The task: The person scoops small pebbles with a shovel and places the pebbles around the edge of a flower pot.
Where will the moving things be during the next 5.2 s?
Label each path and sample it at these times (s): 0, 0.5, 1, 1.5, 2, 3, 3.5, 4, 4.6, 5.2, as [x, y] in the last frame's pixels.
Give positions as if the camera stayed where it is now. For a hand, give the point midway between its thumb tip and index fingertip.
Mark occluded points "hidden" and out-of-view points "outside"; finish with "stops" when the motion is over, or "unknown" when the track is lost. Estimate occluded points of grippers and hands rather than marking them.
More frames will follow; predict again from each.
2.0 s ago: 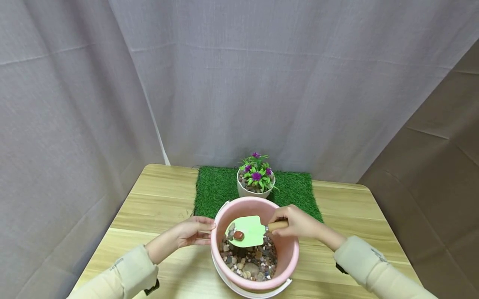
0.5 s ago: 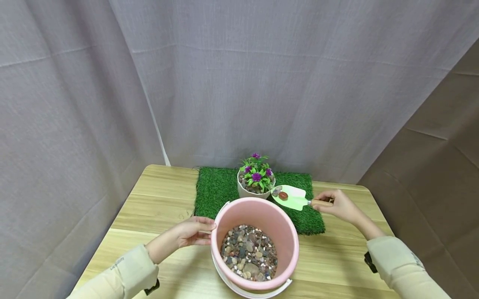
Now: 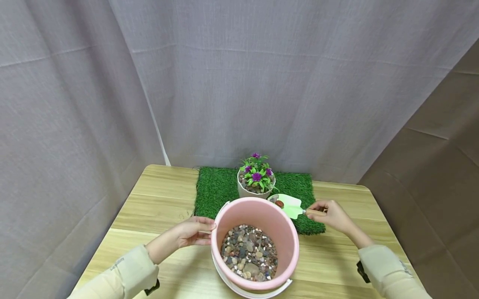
green shovel with wooden handle: [292, 207] [283, 203] [275, 195] [273, 191] [281, 191] [271, 235] [265, 250] [253, 246] [241, 249] [244, 247]
scoop of red and grey pebbles: [278, 203] [270, 200] [262, 192] [252, 187] hidden hidden hidden hidden hidden hidden
right hand: [315, 213] [306, 212] [295, 202] [294, 195] [305, 193] [302, 227] [287, 241] [274, 240] [262, 246] [270, 240]

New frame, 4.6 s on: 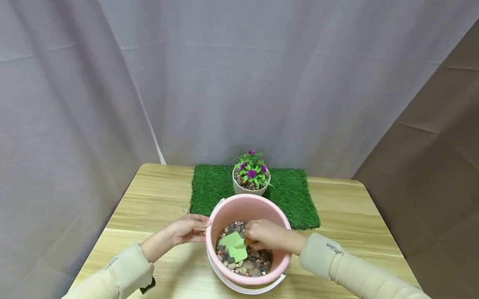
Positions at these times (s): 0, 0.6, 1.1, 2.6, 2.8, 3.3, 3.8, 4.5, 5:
green shovel with wooden handle: [237, 246] [239, 243] [244, 234] [293, 180] [289, 181] [278, 175] [270, 167] [287, 156] [263, 186]
scoop of small mixed pebbles: hidden [224, 252] [226, 241] [277, 176] [274, 178] hidden hidden hidden hidden
right hand: [257, 243] [265, 236] [272, 228] [315, 186] [310, 187] [297, 181] [288, 172] [308, 163] [291, 187]

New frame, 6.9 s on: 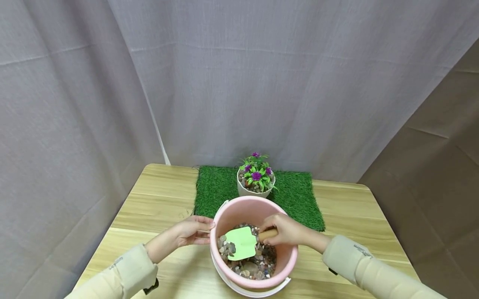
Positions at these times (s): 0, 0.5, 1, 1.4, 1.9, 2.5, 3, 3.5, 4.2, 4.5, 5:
green shovel with wooden handle: [245, 243] [248, 236] [267, 212] [284, 195] [299, 184] [292, 181] [277, 173] [269, 163] [275, 163] [281, 165] [297, 182]
scoop of small mixed pebbles: [228, 248] [230, 239] [248, 212] [267, 192] [284, 179] [279, 177] hidden hidden hidden hidden hidden
right hand: [270, 237] [277, 232] [293, 213] [310, 199] [321, 191] [312, 186] [295, 177] [286, 167] [293, 166] [301, 169] [314, 192]

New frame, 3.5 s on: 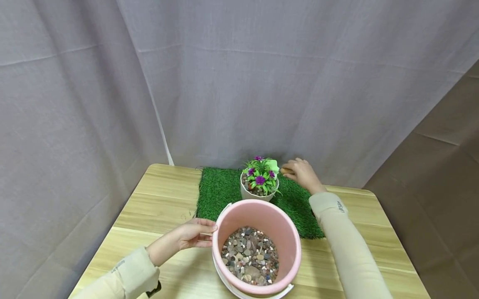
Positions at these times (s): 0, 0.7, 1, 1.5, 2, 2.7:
green shovel with wooden handle: [273, 167] [279, 167] [285, 169] [301, 187] [307, 210] [308, 224]
right hand: [289, 171] [297, 170] [305, 174] [317, 197] [322, 221] [320, 235]

